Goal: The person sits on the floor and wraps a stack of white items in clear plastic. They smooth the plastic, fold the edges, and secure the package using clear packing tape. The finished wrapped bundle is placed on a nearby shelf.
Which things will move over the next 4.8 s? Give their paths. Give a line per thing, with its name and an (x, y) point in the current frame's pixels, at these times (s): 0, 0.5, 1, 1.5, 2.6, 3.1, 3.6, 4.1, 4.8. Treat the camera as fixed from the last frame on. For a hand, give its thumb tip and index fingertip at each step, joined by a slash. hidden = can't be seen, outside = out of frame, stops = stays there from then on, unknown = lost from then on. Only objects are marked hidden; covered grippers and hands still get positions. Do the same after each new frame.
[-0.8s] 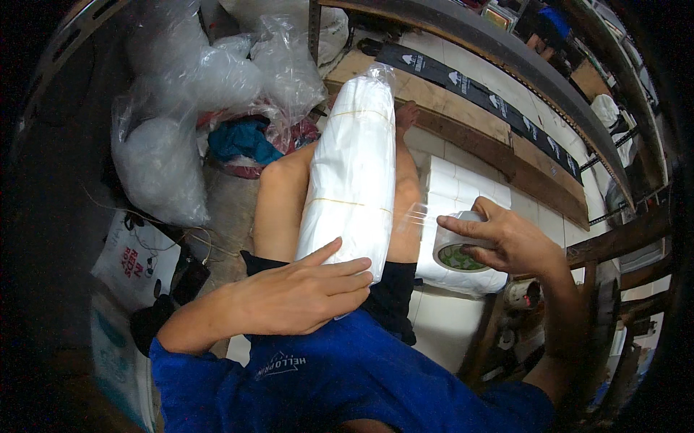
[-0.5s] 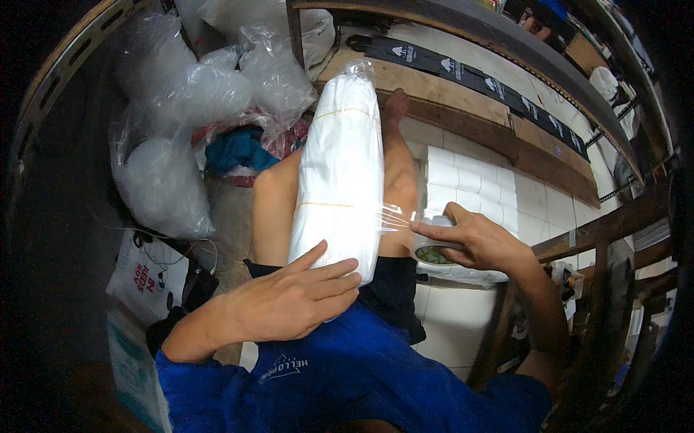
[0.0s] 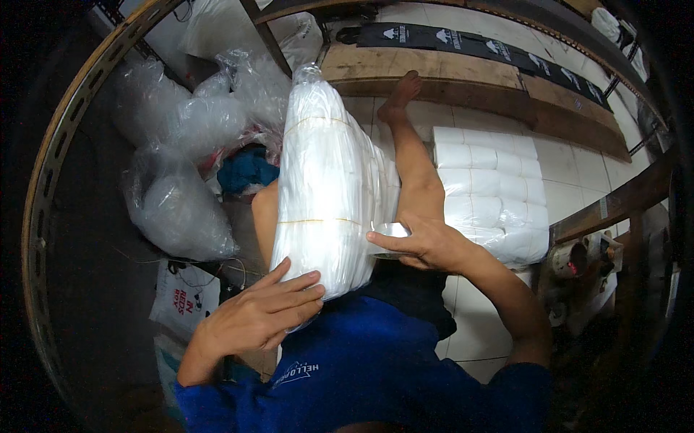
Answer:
plastic-wrapped stack of white bags: (329, 189) (329, 189) (333, 183) (335, 185) (327, 208) (318, 208) (316, 207) (320, 205) (323, 205)
left hand: (288, 326)/(321, 306) (279, 336)/(301, 300) (342, 288)/(360, 230) (347, 292)/(351, 233) (359, 238)/(371, 223) (354, 240)/(364, 202) (358, 246)/(371, 199) (353, 256)/(377, 219) (343, 243)/(365, 186)
right hand: (403, 252)/(369, 239) (384, 251)/(350, 232) (392, 249)/(372, 215) (399, 253)/(384, 204) (400, 254)/(402, 208) (406, 241)/(390, 214) (402, 250)/(396, 220) (409, 252)/(407, 224) (407, 254)/(404, 222)

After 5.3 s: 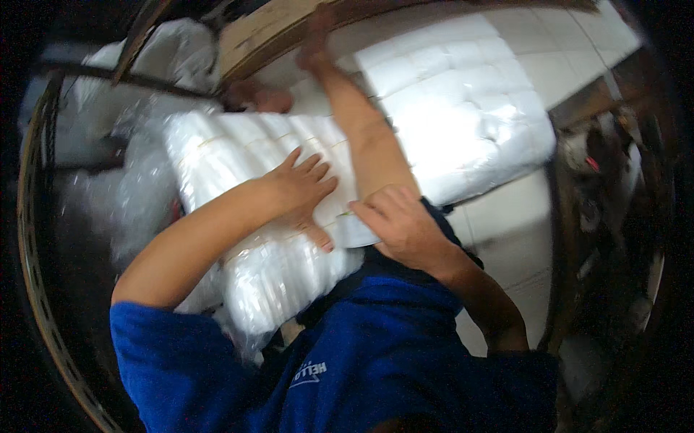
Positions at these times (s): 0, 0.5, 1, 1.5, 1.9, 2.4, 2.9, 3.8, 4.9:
plastic-wrapped stack of white bags: (269, 216) (266, 204) (261, 219) (267, 223) (267, 223) (267, 223) (267, 223) (270, 218) (287, 213)
roll of clear packing tape: (360, 229) (360, 228) (359, 226) (372, 220) (380, 217) (378, 220) (380, 216) (345, 58) (286, 14)
utility knife: hidden (599, 261) (603, 256) (606, 251) (368, 251) (360, 255) (341, 241) (300, 199) (330, 174)
left hand: (324, 253)/(331, 180) (331, 241)/(341, 223) (332, 245)/(339, 233) (340, 239)/(348, 232) (355, 234)/(358, 230) (357, 234)/(358, 230) (358, 235)/(357, 226) (346, 77)/(348, 77) (281, 22)/(290, 19)
right hand: (372, 232)/(356, 209) (362, 226)/(350, 201) (570, 215)/(585, 205) (589, 235)/(604, 219) (392, 282)/(380, 240) (382, 271)/(366, 236) (376, 258)/(365, 233) (283, 206)/(298, 185) (323, 178)/(341, 156)

